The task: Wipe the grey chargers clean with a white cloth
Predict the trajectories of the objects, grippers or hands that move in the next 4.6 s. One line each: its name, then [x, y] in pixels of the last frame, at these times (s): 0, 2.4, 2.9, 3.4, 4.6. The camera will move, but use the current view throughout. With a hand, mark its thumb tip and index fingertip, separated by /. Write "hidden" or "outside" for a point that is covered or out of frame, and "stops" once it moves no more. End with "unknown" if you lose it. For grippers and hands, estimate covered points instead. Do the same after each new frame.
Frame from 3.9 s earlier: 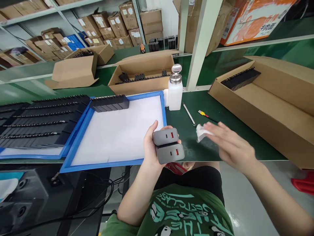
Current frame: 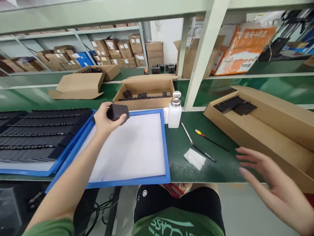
bunch of three grey chargers: [118, 113] [179, 184] [178, 174] [183, 184] [192, 161]
white cloth: [195, 159] [181, 166] [181, 188] [185, 176] [204, 169]
left hand: [128, 115]/[117, 109] [164, 152]/[182, 164] [163, 147]/[178, 159] [171, 150]/[183, 163] [190, 179]/[188, 149]

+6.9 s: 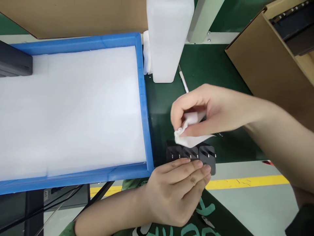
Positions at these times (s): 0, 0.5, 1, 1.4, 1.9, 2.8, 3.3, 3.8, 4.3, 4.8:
bunch of three grey chargers: [191, 157] [194, 160] [192, 159] [193, 159] [194, 156] [190, 161] [189, 158] [202, 169] [188, 155] [161, 208]
white cloth: [190, 131] [182, 148] [188, 143] [189, 147] [229, 131] [186, 140] [202, 139] [280, 177] [245, 186] [244, 194]
left hand: [205, 182]/[210, 177] [208, 176]/[208, 176] [207, 175]/[208, 175] [203, 173]/[208, 174] [204, 176]/[207, 176] [203, 175]/[211, 174] [201, 175]/[209, 174] [211, 208]/[207, 178] [208, 167]/[198, 144] unknown
right hand: [180, 136]/[181, 138] [197, 155]/[186, 163] [192, 145]/[185, 162] [193, 144]/[188, 161] [236, 126]/[223, 129] [183, 144]/[196, 146] [194, 148]/[207, 143] [275, 165]/[285, 167] [253, 182]/[254, 182] [267, 193]/[255, 185]

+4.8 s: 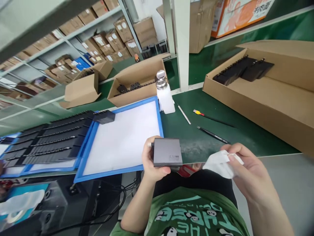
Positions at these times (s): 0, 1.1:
white cloth: [222, 164] [172, 163]
left hand: [167, 172]/[160, 141] [147, 139]/[172, 150]
right hand: [228, 156]/[230, 159] [190, 196]/[164, 187]

